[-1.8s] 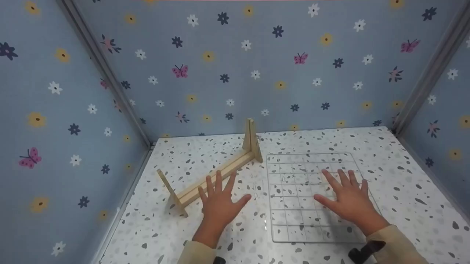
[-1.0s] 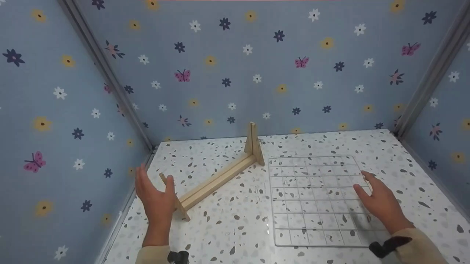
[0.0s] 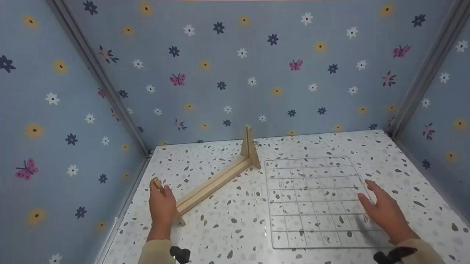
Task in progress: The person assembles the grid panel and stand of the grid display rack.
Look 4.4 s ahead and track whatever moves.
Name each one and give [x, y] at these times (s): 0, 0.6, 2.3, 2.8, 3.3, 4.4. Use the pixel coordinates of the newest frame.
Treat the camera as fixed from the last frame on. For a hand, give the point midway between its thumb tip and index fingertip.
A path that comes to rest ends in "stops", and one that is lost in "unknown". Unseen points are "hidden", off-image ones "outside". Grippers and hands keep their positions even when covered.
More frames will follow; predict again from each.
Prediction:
wooden rack stand: [214, 185] [214, 191] [216, 199] stops
left hand: [154, 178] [149, 180] [161, 184] [232, 183] [274, 196] [282, 205]
right hand: [355, 182] [358, 184] [365, 187] [355, 187] unknown

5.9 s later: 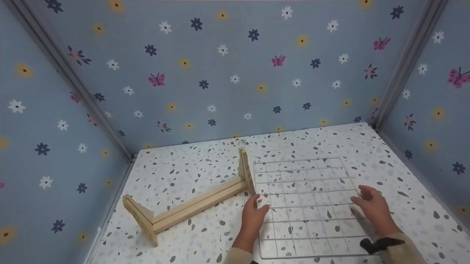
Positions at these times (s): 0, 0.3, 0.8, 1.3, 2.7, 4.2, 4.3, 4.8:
white wire grid panel: [308, 204] [308, 204] [310, 205] [310, 209] [312, 210] [311, 203] [311, 201] [306, 186]
left hand: [258, 195] [256, 194] [252, 192] [253, 197] [257, 196] [252, 192] [251, 189] [240, 174]
right hand: [350, 188] [354, 187] [359, 186] [362, 188] [339, 195] [350, 187] [350, 185] [355, 172]

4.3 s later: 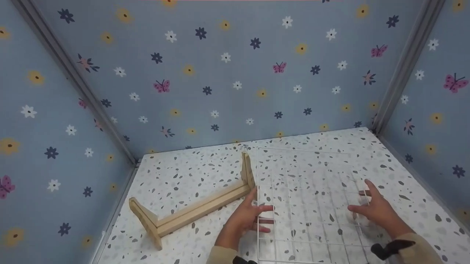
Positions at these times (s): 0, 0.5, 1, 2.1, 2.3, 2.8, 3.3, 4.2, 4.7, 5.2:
white wire grid panel: [313, 204] [308, 189] [292, 169] [221, 126] [208, 122] [183, 117] [176, 116] [170, 122] stops
left hand: [254, 192] [244, 177] [220, 166] [145, 141] [133, 140] [106, 139] [97, 141] [92, 150] [92, 151] [92, 154]
right hand: [351, 188] [356, 175] [345, 154] [281, 104] [269, 99] [246, 94] [238, 96] [233, 103] stops

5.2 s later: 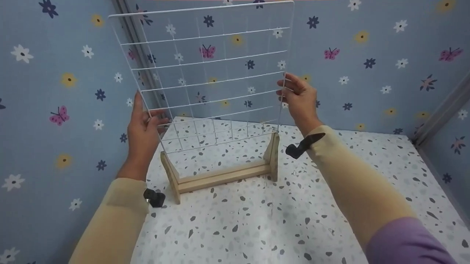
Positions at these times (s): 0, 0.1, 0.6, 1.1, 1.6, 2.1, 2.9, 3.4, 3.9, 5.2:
white wire grid panel: [214, 88] [214, 88] [213, 89] [212, 90] [214, 91] [215, 92] [214, 96] [214, 106] [215, 108] [219, 131]
left hand: [143, 101] [142, 101] [142, 103] [142, 102] [143, 101] [144, 102] [144, 106] [147, 115] [146, 115] [159, 133]
right hand: [277, 79] [277, 79] [276, 81] [276, 82] [276, 85] [276, 86] [274, 89] [272, 93] [273, 96] [269, 112]

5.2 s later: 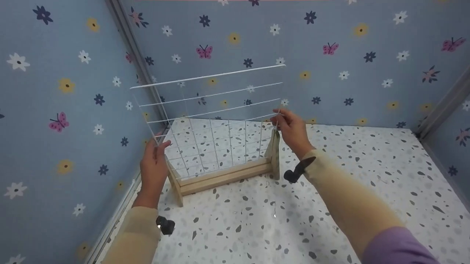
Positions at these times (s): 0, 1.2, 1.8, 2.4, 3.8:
wooden rack stand: [226, 177] [226, 177] [227, 177] [244, 173] [291, 172]
white wire grid panel: [218, 131] [219, 138] [220, 137] [241, 132] [303, 130]
left hand: [158, 135] [162, 149] [163, 147] [185, 140] [240, 128]
right hand: [269, 111] [267, 121] [267, 121] [289, 121] [352, 130]

